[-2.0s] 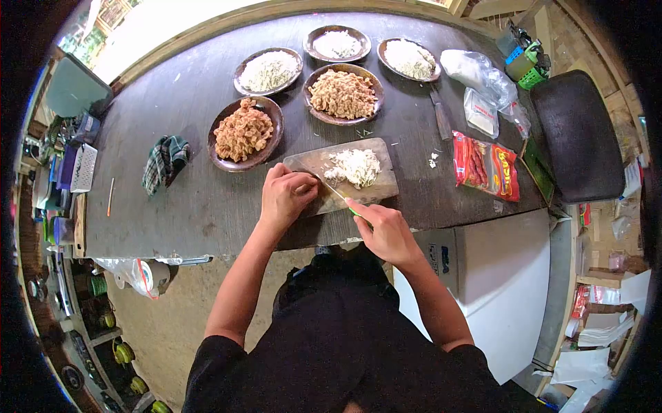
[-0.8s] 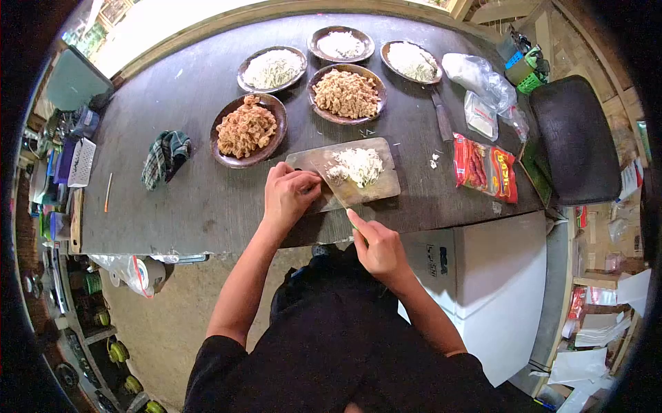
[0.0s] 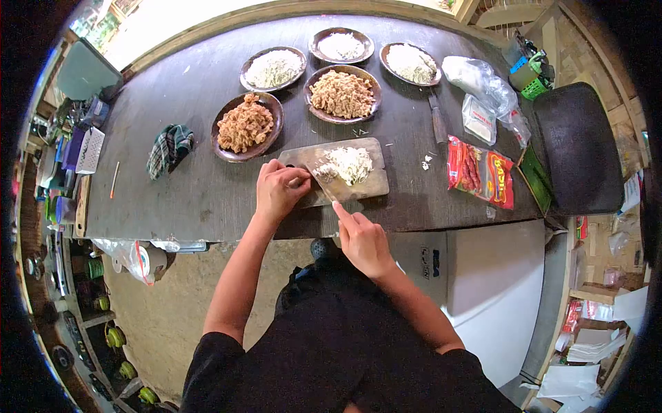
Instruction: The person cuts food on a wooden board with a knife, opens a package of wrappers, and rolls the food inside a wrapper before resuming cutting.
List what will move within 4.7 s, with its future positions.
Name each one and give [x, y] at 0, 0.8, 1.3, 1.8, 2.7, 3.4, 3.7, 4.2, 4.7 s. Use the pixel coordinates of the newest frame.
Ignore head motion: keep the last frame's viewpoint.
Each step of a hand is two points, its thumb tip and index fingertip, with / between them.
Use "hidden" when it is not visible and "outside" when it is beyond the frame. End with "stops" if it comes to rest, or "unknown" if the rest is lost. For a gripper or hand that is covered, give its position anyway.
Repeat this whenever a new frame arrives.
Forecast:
right hand: [341, 225]/[335, 202] [345, 224]/[340, 201] [340, 226]/[334, 204] [335, 238]/[331, 214] [345, 231]/[340, 207] [343, 227]/[338, 203] [351, 227]/[345, 203] [343, 226]/[338, 202] [344, 231]/[339, 208]

